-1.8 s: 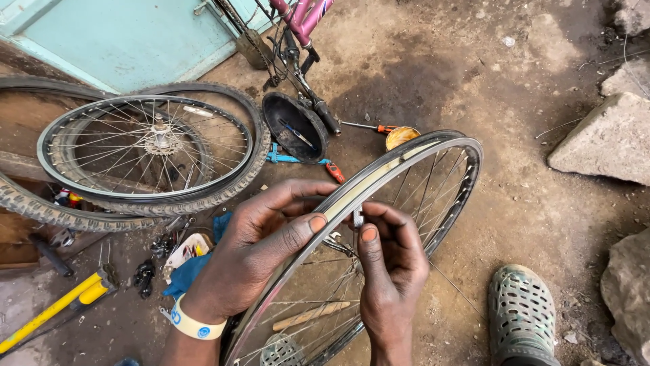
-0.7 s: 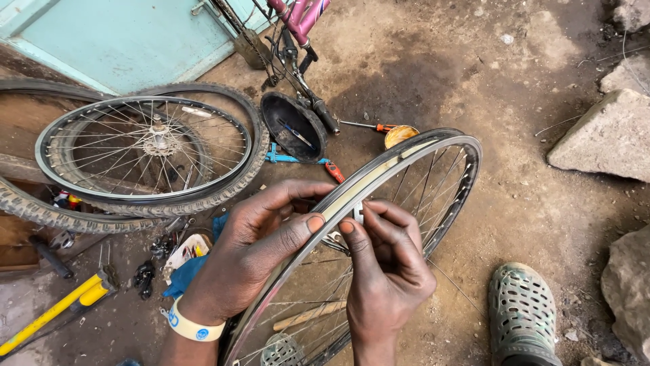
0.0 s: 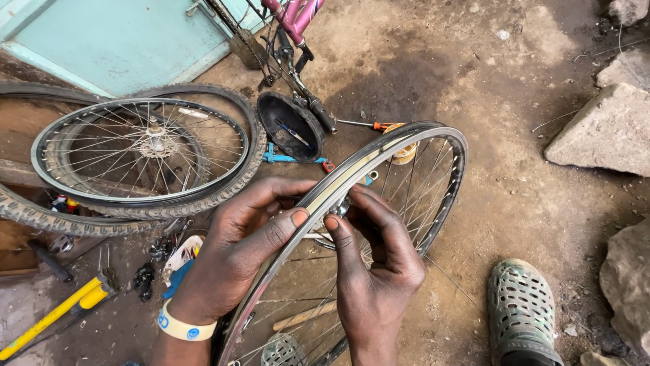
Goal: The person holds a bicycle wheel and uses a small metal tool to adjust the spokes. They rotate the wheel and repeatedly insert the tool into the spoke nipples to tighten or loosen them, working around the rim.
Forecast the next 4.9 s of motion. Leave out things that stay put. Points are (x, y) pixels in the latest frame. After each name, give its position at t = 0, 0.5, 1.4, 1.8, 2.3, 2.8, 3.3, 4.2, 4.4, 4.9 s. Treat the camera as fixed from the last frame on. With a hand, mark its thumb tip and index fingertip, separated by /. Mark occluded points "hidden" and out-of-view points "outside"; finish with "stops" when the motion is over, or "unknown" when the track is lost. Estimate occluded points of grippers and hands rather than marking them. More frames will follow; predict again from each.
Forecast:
tireless spoked bicycle wheel with pale rim tape: (343, 254) (341, 252) (339, 261) (322, 270) (319, 272) (314, 270) (322, 263) (313, 258) (314, 257) (319, 257)
round silver spoke wrench: (340, 206) (337, 205) (349, 210) (348, 207) (334, 210) (300, 211) (304, 209) (330, 226) (341, 228) (354, 219)
left hand: (302, 216)/(316, 187) (300, 217)/(314, 187) (307, 224)/(320, 198) (299, 220)/(317, 193) (305, 203)/(314, 195) (276, 206)/(289, 189) (289, 204)/(292, 183) (269, 217)/(279, 178) (276, 217)/(284, 179) (283, 218)/(287, 173)
right hand: (333, 221)/(353, 197) (331, 216)/(349, 191) (349, 223)/(357, 202) (352, 217)/(353, 198) (340, 218)/(336, 202) (308, 206)/(304, 196) (291, 218)/(309, 187) (349, 219)/(334, 223) (363, 216)/(338, 210) (381, 228)/(352, 211)

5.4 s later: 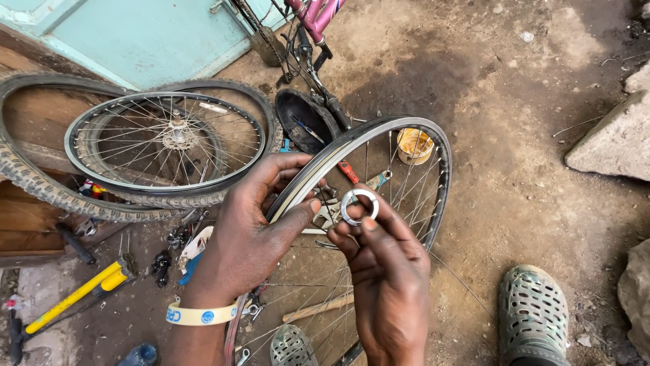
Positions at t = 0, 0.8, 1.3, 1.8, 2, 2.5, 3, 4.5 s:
round silver spoke wrench: (360, 207) (337, 210) (325, 193) (326, 196) (327, 199) (331, 197) stops
left hand: (314, 204)/(315, 163) (314, 205)/(318, 163) (310, 190)/(323, 166) (316, 193)/(326, 167) (318, 193)/(330, 169) (322, 195)/(335, 169) (323, 195)/(333, 168) (326, 202)/(330, 167)
right hand: (367, 227)/(364, 197) (334, 220)/(346, 199) (332, 198)/(329, 185) (335, 192)/(345, 185) (337, 190)/(337, 188) (326, 213)/(334, 202) (323, 203)/(341, 178) (322, 203)/(332, 183)

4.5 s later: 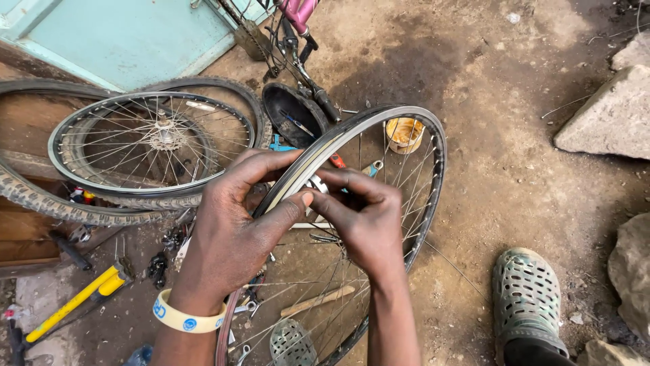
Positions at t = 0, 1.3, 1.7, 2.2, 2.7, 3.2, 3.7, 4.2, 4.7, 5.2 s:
round silver spoke wrench: (317, 186) (319, 183) (320, 184) (313, 191) (309, 197) (309, 196) (319, 194) (314, 195) (324, 201) (328, 192)
left hand: (306, 195)/(309, 159) (312, 192)/(314, 155) (313, 197)/(316, 157) (300, 216)/(305, 163) (296, 219)/(295, 174) (305, 217)/(297, 166) (305, 210)/(312, 174) (300, 209)/(307, 171) (285, 204)/(297, 189) (285, 205)/(296, 189)
right hand: (306, 197)/(315, 176) (323, 191)/(324, 168) (330, 185)/(326, 171) (297, 205)/(305, 185) (321, 185)/(312, 186) (318, 194)/(308, 191) (317, 199)/(312, 181) (329, 192)/(316, 190) (336, 197)/(325, 194) (334, 194)/(341, 177)

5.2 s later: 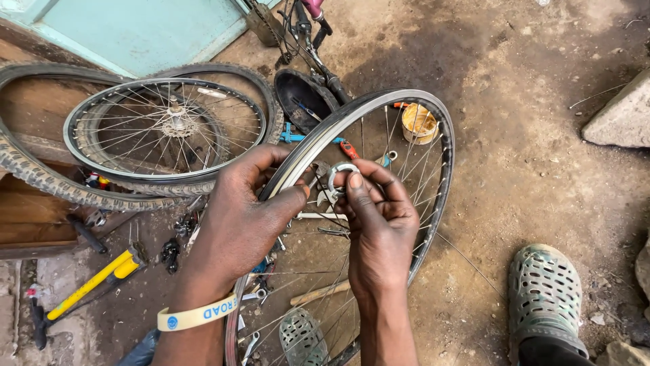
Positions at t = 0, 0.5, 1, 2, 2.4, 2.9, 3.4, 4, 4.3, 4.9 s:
round silver spoke wrench: (343, 179) (352, 180) (347, 185) (336, 192) (341, 186) (332, 175) (338, 178) stops
left hand: (299, 191)/(311, 175) (307, 188)/(316, 168) (317, 192)/(320, 175) (324, 193)/(324, 167) (327, 171)/(336, 164) (307, 151)/(325, 166) (319, 159)/(330, 175) (320, 158)/(326, 177) stops
right hand: (350, 181)/(357, 164) (358, 182)/(363, 174) (352, 182)/(362, 193) (331, 214)/(342, 170) (334, 204)/(347, 170) (327, 188)/(336, 162) (344, 186)/(341, 170) (321, 190)/(341, 177) (316, 190)/(355, 165) (318, 197)/(350, 164)

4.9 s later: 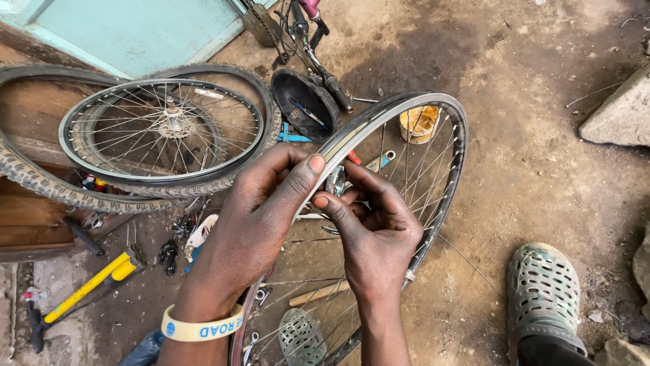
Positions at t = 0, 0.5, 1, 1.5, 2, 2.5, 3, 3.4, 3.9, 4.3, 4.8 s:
tireless spoked bicycle wheel with pale rim tape: (348, 234) (349, 233) (348, 231) (347, 231) (346, 231) (342, 234) (337, 233) (358, 236) (370, 236) (361, 233) (358, 232)
round silver spoke wrench: (336, 181) (338, 182) (332, 177) (329, 174) (326, 174) (314, 184) (302, 185) (330, 203) (348, 191) (334, 186) (334, 191)
left hand: (316, 162)/(323, 183) (317, 160)/(321, 184) (314, 160)/(326, 176) (310, 161)/(321, 177) (333, 195)/(320, 167) (312, 206)/(304, 168) (301, 206)/(290, 166) (313, 215)/(312, 179) (334, 207)/(335, 169) (319, 206)/(326, 169) (315, 205)/(322, 176)
right hand: (316, 200)/(348, 165) (314, 194)/(357, 171) (313, 193)/(345, 169) (314, 187)/(343, 163) (341, 173)/(339, 160) (325, 174)/(319, 168) (312, 170)/(321, 179) (324, 181)/(316, 180) (368, 184)/(350, 192) (338, 197)/(345, 172) (328, 202)/(335, 172)

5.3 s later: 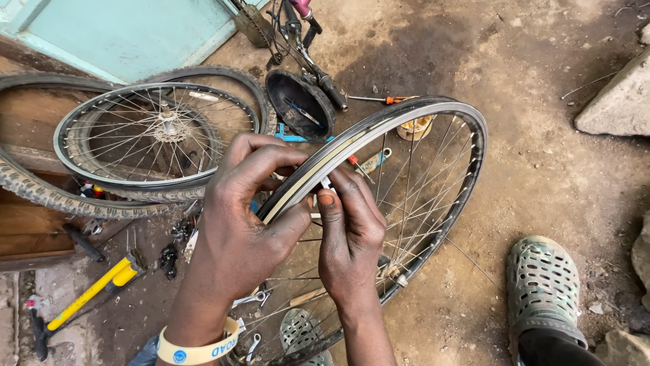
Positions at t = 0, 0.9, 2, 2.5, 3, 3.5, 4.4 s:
tireless spoked bicycle wheel with pale rim tape: (352, 231) (363, 234) (373, 237) (348, 226) (339, 222) (346, 221) (320, 238)
round silver spoke wrench: (325, 184) (364, 183) (373, 179) (300, 189) (289, 185) (292, 192) hidden
left hand: (299, 202)/(312, 165) (330, 213)/(338, 179) (341, 223)/(312, 244) (279, 204)/(286, 167) (265, 209)/(274, 169) (274, 214)/(276, 187) (288, 201)/(282, 185)
right hand: (327, 193)/(319, 168) (376, 194)/(376, 178) (372, 189)/(377, 172) (308, 194)/(296, 174) (297, 189)/(288, 172) (288, 212)/(304, 181) (299, 209)/(318, 174)

